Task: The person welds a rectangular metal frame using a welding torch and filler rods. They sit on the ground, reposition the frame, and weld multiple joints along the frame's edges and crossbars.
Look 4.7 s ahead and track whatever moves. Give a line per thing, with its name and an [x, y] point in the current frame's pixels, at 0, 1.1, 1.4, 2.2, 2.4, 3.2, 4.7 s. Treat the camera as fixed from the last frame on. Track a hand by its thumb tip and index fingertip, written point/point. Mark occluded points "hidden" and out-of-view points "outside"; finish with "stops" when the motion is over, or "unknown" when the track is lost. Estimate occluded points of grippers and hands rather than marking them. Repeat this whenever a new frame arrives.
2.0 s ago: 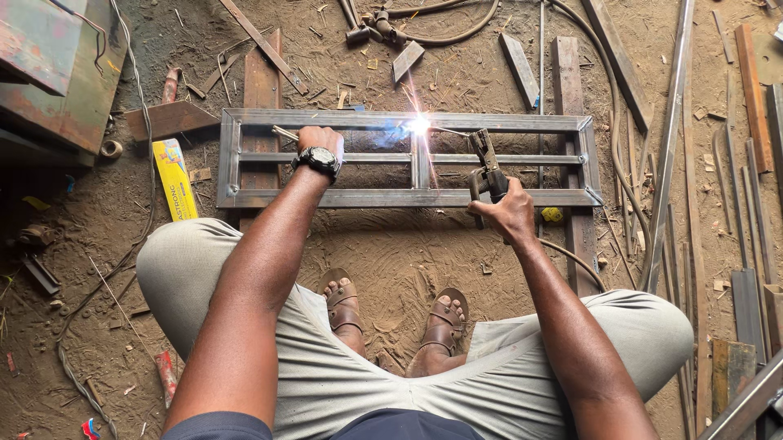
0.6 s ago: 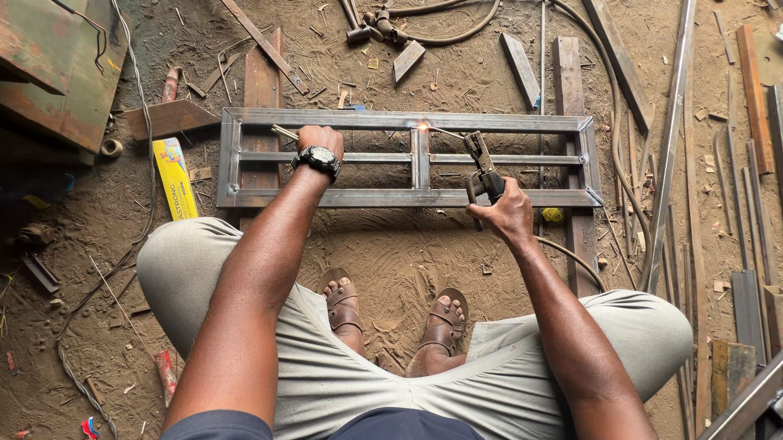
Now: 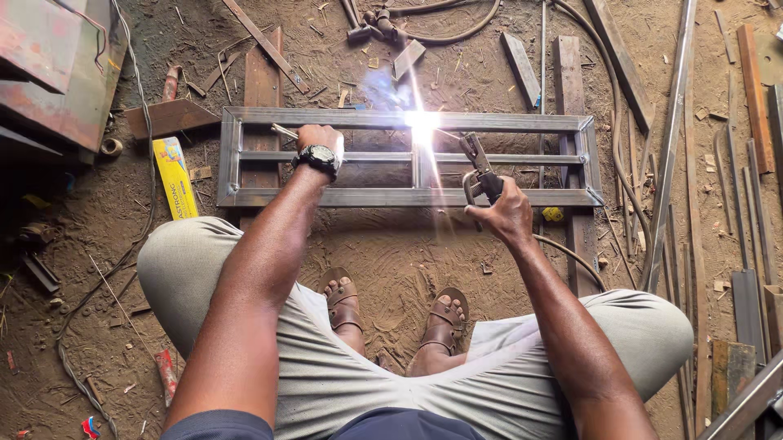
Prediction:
welding electrode holder: [483, 171] [492, 173] [495, 185] [486, 174] [480, 172] [477, 176] [481, 201]
right hand: [470, 207]/[494, 184] [477, 211]/[504, 187] [484, 224]/[508, 198] [469, 210]/[497, 188] [464, 208]/[491, 185] [460, 212]/[486, 189] [467, 239]/[493, 215]

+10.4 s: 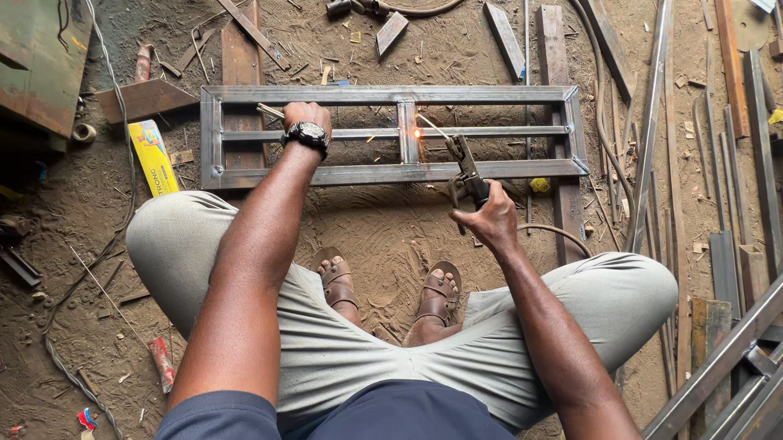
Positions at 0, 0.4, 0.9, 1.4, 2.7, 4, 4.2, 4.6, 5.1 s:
welding electrode holder: [470, 174] [461, 174] [469, 177] [469, 177] [454, 171] stops
right hand: [454, 212]/[480, 186] [450, 213]/[471, 188] [457, 216]/[482, 193] [455, 218]/[479, 193] [447, 211]/[464, 185] stops

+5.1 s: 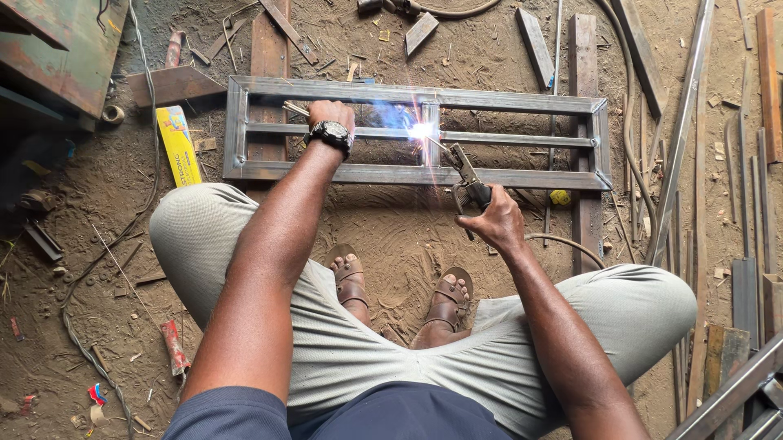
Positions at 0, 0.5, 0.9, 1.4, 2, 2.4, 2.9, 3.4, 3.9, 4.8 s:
welding electrode holder: [470, 178] [471, 179] [471, 179] [470, 179] [470, 180] [488, 175] [487, 201] [480, 201] stops
right hand: [460, 218]/[482, 194] [461, 219]/[481, 195] [461, 219]/[482, 195] [462, 220]/[482, 197] [462, 220]/[482, 196] [472, 213]/[497, 188] [478, 242]/[502, 213] [474, 241]/[497, 215] stops

